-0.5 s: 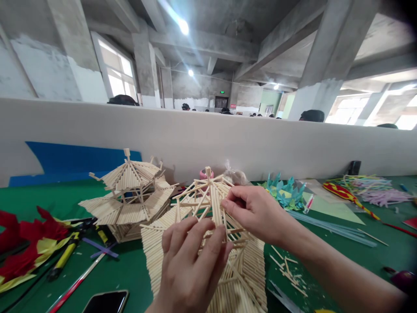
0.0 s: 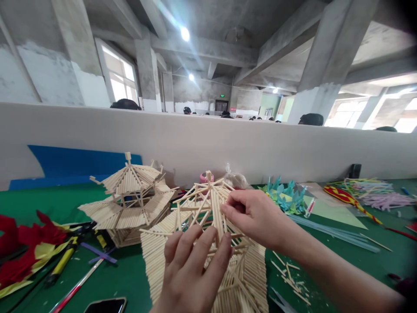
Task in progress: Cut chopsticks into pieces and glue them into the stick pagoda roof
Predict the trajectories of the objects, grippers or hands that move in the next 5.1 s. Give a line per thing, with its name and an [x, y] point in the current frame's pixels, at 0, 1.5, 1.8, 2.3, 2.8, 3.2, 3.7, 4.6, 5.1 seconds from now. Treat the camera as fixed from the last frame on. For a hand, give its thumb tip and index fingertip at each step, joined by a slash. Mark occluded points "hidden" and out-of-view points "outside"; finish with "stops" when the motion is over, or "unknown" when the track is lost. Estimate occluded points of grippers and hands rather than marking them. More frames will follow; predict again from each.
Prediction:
left hand: [224, 252]/[229, 241] [221, 246]/[226, 237] [220, 246]/[226, 236] [221, 244]/[227, 235] stops
right hand: [228, 209]/[238, 219] [231, 210]/[236, 223] [231, 211]/[237, 222] [230, 211]/[236, 223] [232, 213]/[236, 223] [231, 211]/[232, 217] [230, 211]/[232, 218] [232, 213]/[219, 204] [233, 209]/[221, 199]

